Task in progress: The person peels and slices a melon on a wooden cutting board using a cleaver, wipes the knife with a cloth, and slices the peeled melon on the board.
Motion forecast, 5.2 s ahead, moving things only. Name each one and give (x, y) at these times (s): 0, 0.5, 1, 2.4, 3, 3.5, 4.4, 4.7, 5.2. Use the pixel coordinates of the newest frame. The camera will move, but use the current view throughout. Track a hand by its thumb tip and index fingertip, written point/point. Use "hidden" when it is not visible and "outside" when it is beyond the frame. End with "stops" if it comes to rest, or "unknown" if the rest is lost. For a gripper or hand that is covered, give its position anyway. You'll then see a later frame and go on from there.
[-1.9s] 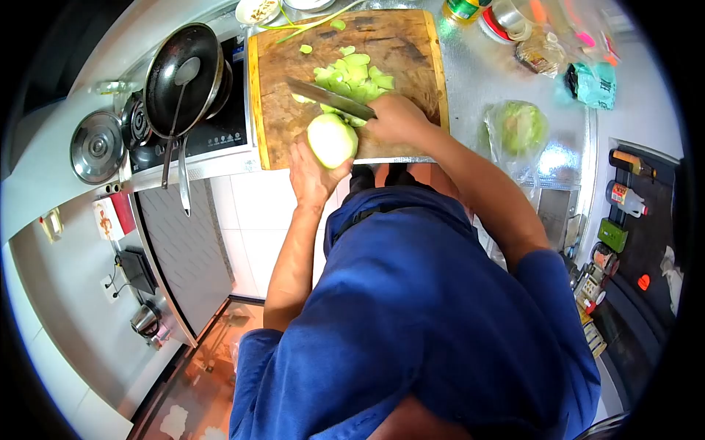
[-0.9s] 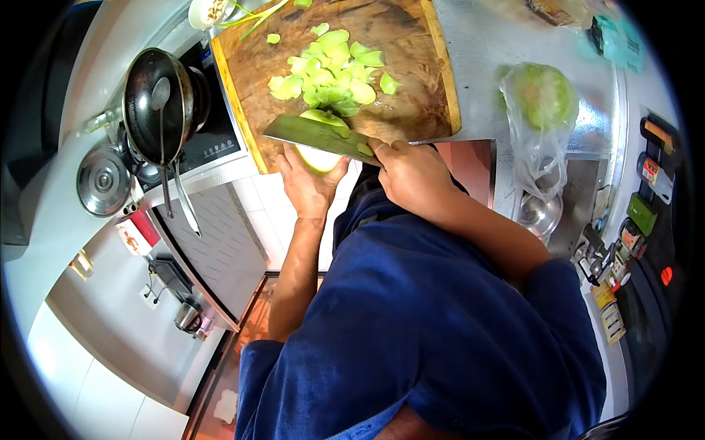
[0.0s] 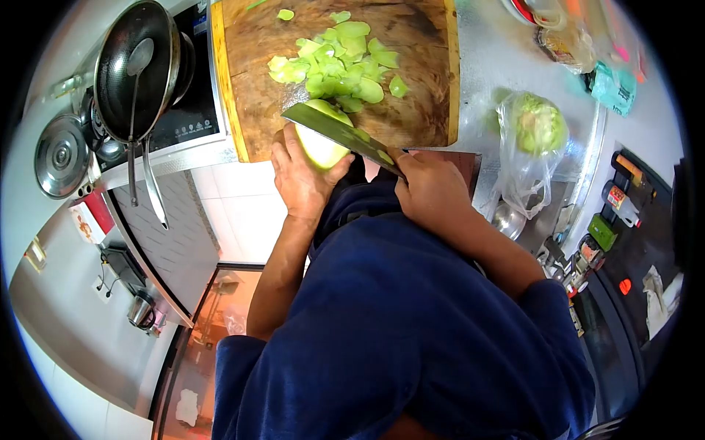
pale green peeled melon: (324, 136) (322, 135) (320, 133) (293, 134) (288, 134) (279, 129) (261, 131) stops
steel cleaver with dark handle: (342, 134) (343, 134) (332, 121) (335, 83) (326, 110) (336, 125) (303, 131) (296, 117) (294, 121)
left hand: (347, 161)/(287, 126) (347, 160)/(288, 121) (345, 151)/(288, 113) (300, 149)/(267, 115) (286, 144)/(259, 115) (256, 127)/(247, 113) (290, 137)/(234, 118) (291, 136)/(236, 115) (280, 137)/(232, 116)
right hand: (402, 181)/(396, 153) (406, 183)/(396, 155) (390, 162)/(380, 136) (374, 126)/(376, 120) (366, 150)/(365, 134) (388, 168)/(387, 152) (364, 162)/(358, 138) (356, 148)/(348, 125) (358, 151)/(349, 129)

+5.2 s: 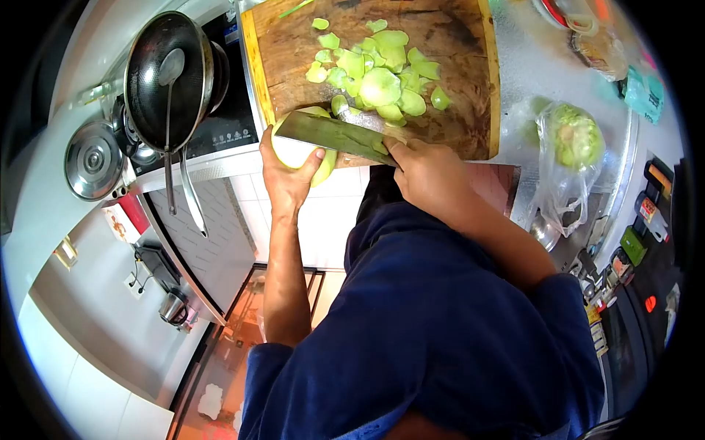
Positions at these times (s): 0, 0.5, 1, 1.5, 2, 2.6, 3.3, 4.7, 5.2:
pale green peeled melon: (302, 146) (298, 144) (299, 143) (317, 152) (322, 164) (315, 148) (319, 171) (304, 230) (309, 240)
steel cleaver with dark handle: (336, 136) (322, 119) (327, 112) (361, 131) (373, 141) (355, 165) (360, 124) (405, 130) (382, 94)
left hand: (322, 151)/(272, 128) (306, 143)/(269, 125) (308, 145)/(273, 127) (307, 157)/(291, 140) (301, 170)/(277, 162) (349, 170)/(290, 159) (331, 176)/(285, 162) (266, 280)/(274, 180) (277, 279)/(284, 202)
right hand: (402, 167)/(393, 145) (384, 151)/(379, 143) (376, 141)/(375, 139) (404, 176)/(407, 169) (422, 183)/(423, 174) (419, 181)/(407, 157) (409, 160)/(413, 154) (450, 153)/(443, 142) (431, 129)/(431, 117)

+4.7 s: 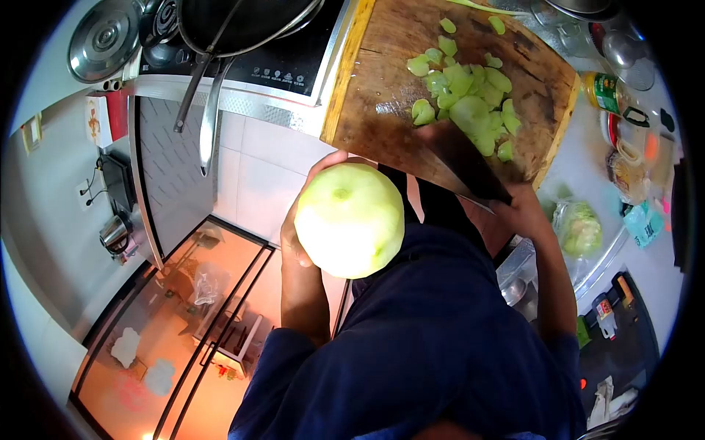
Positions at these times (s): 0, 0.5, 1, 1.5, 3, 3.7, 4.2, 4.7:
pale green peeled melon: (349, 219) (341, 231) (319, 217) (328, 193) (398, 79) stops
steel cleaver with dark handle: (465, 162) (475, 124) (476, 110) (458, 117) (509, 165) (537, 182) (551, 200) (558, 106)
pile of green melon peels: (470, 99) (481, 98) (494, 91) (489, 95) (489, 86) (489, 86) (489, 86) (497, 103)
left hand: (301, 268)/(342, 150) (305, 267)/(333, 177) (281, 249)/(305, 193) (286, 215)/(318, 171) (408, 78)/(379, 30) (515, 255)/(545, 217) (517, 178)/(512, 126) (502, 114)/(467, 74)
right hand: (496, 202)/(493, 190) (500, 177)/(501, 166) (493, 157)/(496, 148) (473, 170)/(475, 159) (496, 226)/(507, 219) (537, 222)/(544, 223) (558, 232)/(561, 233) (567, 153)/(576, 151)

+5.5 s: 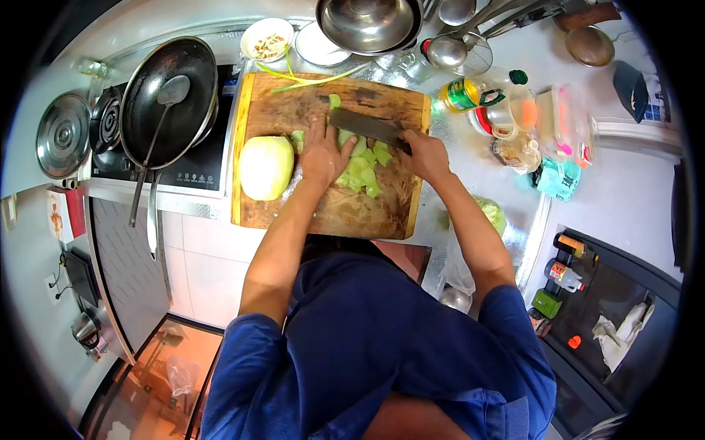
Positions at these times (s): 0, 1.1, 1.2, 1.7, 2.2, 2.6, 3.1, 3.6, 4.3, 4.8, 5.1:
pale green peeled melon: (267, 167) (267, 167) (267, 167) (267, 167) (259, 161) stops
steel cleaver with dark handle: (368, 126) (359, 128) (349, 124) (339, 119) (325, 128) (339, 139) (371, 128) (376, 159) (417, 212) (385, 205) (376, 201)
pile of green melon peels: (359, 159) (362, 163) (362, 166) (358, 166) (356, 166) (359, 168) (358, 167) (357, 179) (365, 176) (370, 178) (372, 176)
left hand: (355, 139)/(331, 118) (353, 159)/(321, 141) (355, 170)/(327, 148) (311, 194)/(298, 177) (275, 180)/(243, 149) (266, 172)/(229, 147) (257, 176)/(218, 162) (334, 200)/(305, 162) (349, 175)/(343, 142) (367, 187)/(377, 156) (367, 193)/(376, 162)
right hand: (401, 153)/(404, 138) (398, 143)/(396, 129) (391, 136)/(388, 122) (382, 112)/(376, 109) (360, 116)/(358, 114) (380, 126)/(379, 120) (413, 149)/(413, 139) (411, 184)/(412, 175) (409, 236)/(406, 241) (369, 228)/(368, 233) (356, 221)/(355, 225)

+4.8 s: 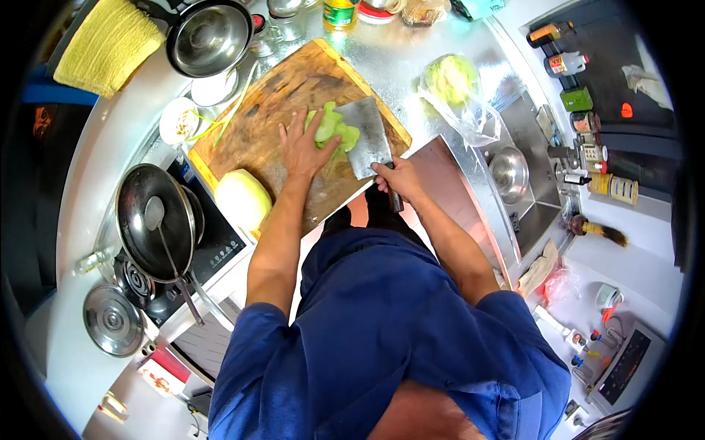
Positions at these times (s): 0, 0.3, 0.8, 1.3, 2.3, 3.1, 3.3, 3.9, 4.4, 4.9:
steel cleaver with dark handle: (366, 137) (356, 141) (336, 158) (333, 155) (471, 287) (508, 321) stops
pile of green melon peels: (335, 130) (336, 128) (320, 131) (303, 129) (526, 327) (555, 337) (549, 325) (561, 325) stops
left hand: (338, 137)/(320, 110) (342, 142)/(325, 115) (334, 139)/(313, 118) (328, 130)/(303, 112) (494, 273)/(505, 253) (510, 308)/(502, 301) (511, 301)/(504, 296) (501, 301)/(493, 300) (502, 307)/(497, 308) (499, 300)/(494, 300)
right hand: (372, 165)/(377, 170) (356, 170)/(360, 174) (336, 179)/(341, 181) (324, 174)/(330, 178) (462, 292)/(458, 290) (499, 326)/(497, 327) (502, 327)/(499, 327) stops

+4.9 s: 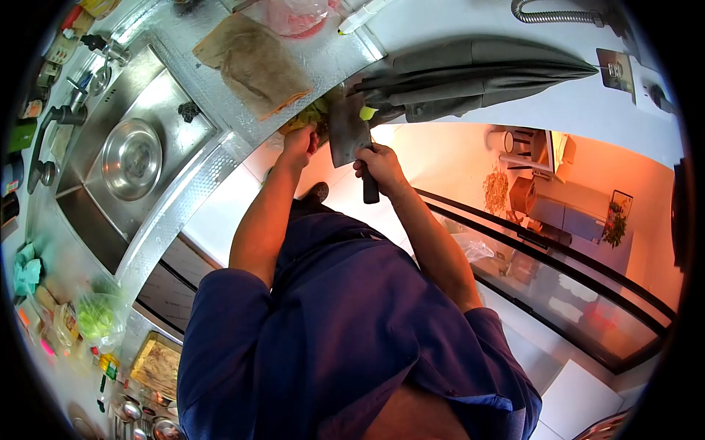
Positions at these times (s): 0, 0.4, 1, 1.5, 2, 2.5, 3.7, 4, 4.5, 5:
steel cleaver with dark handle: (349, 130) (349, 136) (349, 151) (362, 144) (346, 155) (263, 259) (176, 387) (181, 392) (180, 394) (193, 390)
left hand: (312, 119)/(311, 129) (315, 122)/(314, 127) (357, 118)/(335, 113) (315, 110)/(315, 118) (297, 158)/(300, 165) (251, 275)/(253, 267) (200, 388)/(200, 395) (190, 382)/(192, 390) (200, 387)/(200, 390) (214, 384)/(214, 385)
right hand: (357, 149)/(356, 154) (355, 154)/(356, 159) (353, 164)/(356, 168) (374, 173)/(376, 177) (395, 191)/(395, 175) (314, 254)/(310, 248) (182, 378)/(175, 377) (184, 380)/(178, 380) (169, 382)/(166, 382) (171, 378)/(173, 383)

